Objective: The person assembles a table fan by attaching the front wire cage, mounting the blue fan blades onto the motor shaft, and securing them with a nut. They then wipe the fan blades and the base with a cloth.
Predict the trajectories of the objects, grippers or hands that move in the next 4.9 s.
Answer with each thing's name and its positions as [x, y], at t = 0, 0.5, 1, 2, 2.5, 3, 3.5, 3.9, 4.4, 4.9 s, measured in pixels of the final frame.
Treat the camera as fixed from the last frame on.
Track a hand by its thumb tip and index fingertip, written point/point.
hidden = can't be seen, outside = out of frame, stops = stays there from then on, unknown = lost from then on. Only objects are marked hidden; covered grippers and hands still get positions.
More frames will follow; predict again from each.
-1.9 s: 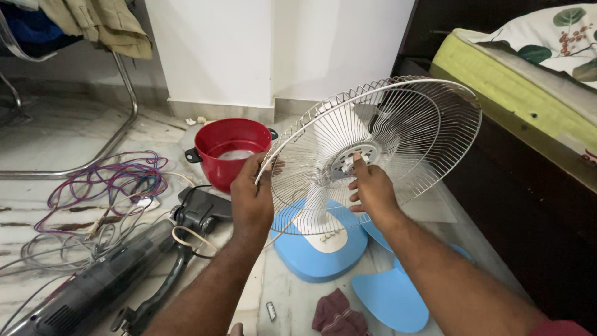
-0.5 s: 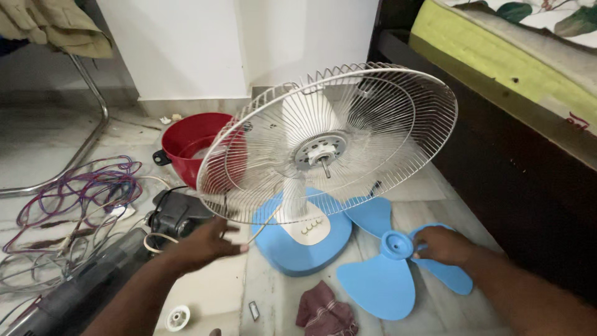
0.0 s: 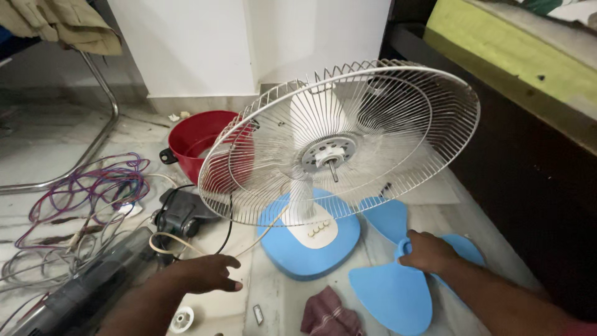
blue three-blade fan propeller: [404, 250] [439, 251] [415, 248] [351, 245] [342, 242] [334, 211] [333, 202] [331, 189] [330, 177] [325, 181]
left hand: [241, 287]/[237, 265] [253, 305]/[253, 277] [317, 332]/[319, 281] [315, 288]/[327, 256] [307, 280]/[318, 246] [305, 241]/[318, 216] [310, 224]/[312, 203] [300, 199]/[296, 187] [295, 182]/[294, 174] [253, 243]/[251, 243]
right hand: [400, 261]/[411, 235] [430, 247]/[443, 242] [403, 247]/[410, 238] [371, 256]/[355, 244] [365, 247]/[348, 234] [359, 220]/[349, 209] [358, 208]/[349, 204] [348, 189]/[346, 194] [345, 171]/[346, 182] [338, 180]/[341, 208]

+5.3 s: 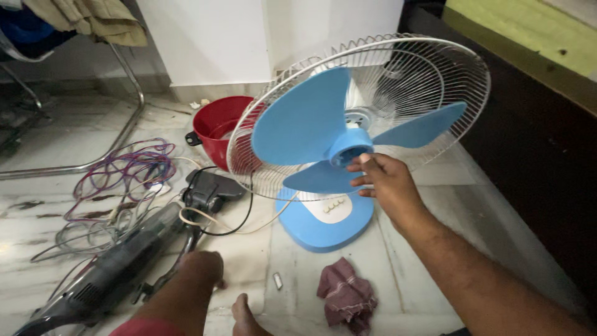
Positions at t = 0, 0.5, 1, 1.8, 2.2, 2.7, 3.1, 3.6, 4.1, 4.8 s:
blue three-blade fan propeller: [350, 147] [347, 147] [349, 145] [347, 144] [347, 144] [348, 140] [353, 137] stops
white plastic blade nut: [237, 261] [287, 224] [351, 177] [354, 160] [352, 155] [353, 152] [353, 149] stops
left hand: [221, 289]/[211, 275] [263, 260]/[265, 246] [346, 183]/[346, 169] [338, 174]/[336, 163] [342, 178]/[340, 168] [311, 144]/[315, 120] [348, 173]/[337, 116] [356, 152]/[351, 117] [343, 151]/[343, 126] [354, 154]/[340, 145]
right hand: [363, 156]/[353, 164] [351, 167]/[347, 160] [354, 168]/[351, 157] [361, 164]/[358, 169] [356, 158]/[354, 164] [345, 158]/[361, 156] [348, 158]/[366, 157] [359, 156]/[362, 153] [355, 164]/[358, 155] [359, 159]/[358, 160]

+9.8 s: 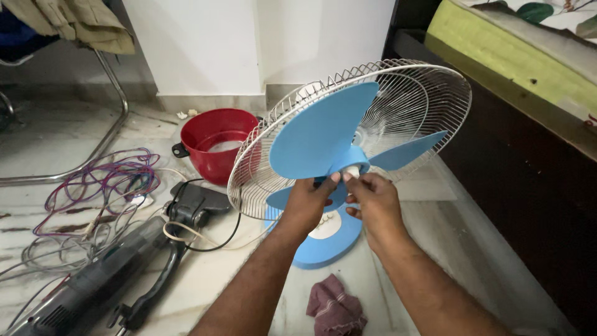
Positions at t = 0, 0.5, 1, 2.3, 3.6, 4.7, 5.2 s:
right hand: [350, 175]/[350, 181] [361, 176]/[349, 181] [364, 177]/[339, 189] [363, 175]/[338, 192] [360, 174]/[339, 190] [350, 179]/[347, 187] [344, 182]/[349, 188]

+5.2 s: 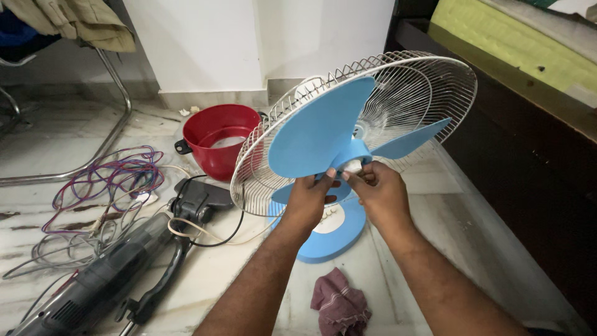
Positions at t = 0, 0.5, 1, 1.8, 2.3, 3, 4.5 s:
right hand: [346, 174]/[351, 180] [360, 166]/[349, 179] [366, 163]/[347, 179] [365, 163]/[342, 179] [366, 164]/[347, 183] [367, 163]/[343, 182] [362, 163]/[352, 178]

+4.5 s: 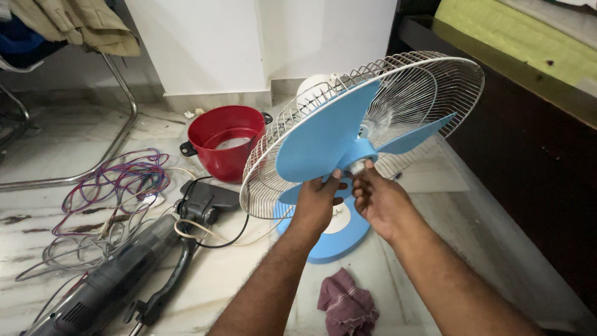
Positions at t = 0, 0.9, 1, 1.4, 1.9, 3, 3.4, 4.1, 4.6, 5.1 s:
maroon cloth: [347, 303] [347, 303] [347, 303] [347, 303] [333, 298] [325, 217] [337, 210] [340, 211] [352, 210] [333, 214]
table fan with wire cage and blue base: [348, 143] [348, 143] [348, 143] [348, 143] [348, 143] [347, 152] [345, 154] [345, 152] [349, 157] [353, 151]
left hand: [339, 171]/[339, 167] [337, 171]/[337, 167] [338, 171]/[339, 168] [338, 171]/[339, 167] [328, 178]/[320, 165] [288, 225]/[281, 205] [285, 230]/[278, 218] [253, 204]/[251, 199] [295, 227]/[287, 206] [300, 232]/[288, 209]
right hand: [368, 162]/[358, 178] [363, 165]/[352, 181] [368, 161]/[350, 178] [359, 167]/[355, 182] [340, 305]/[339, 298] [335, 238]/[328, 222] [335, 232]/[331, 208] [336, 228]/[331, 222] [346, 230]/[338, 223] [336, 238]/[326, 229]

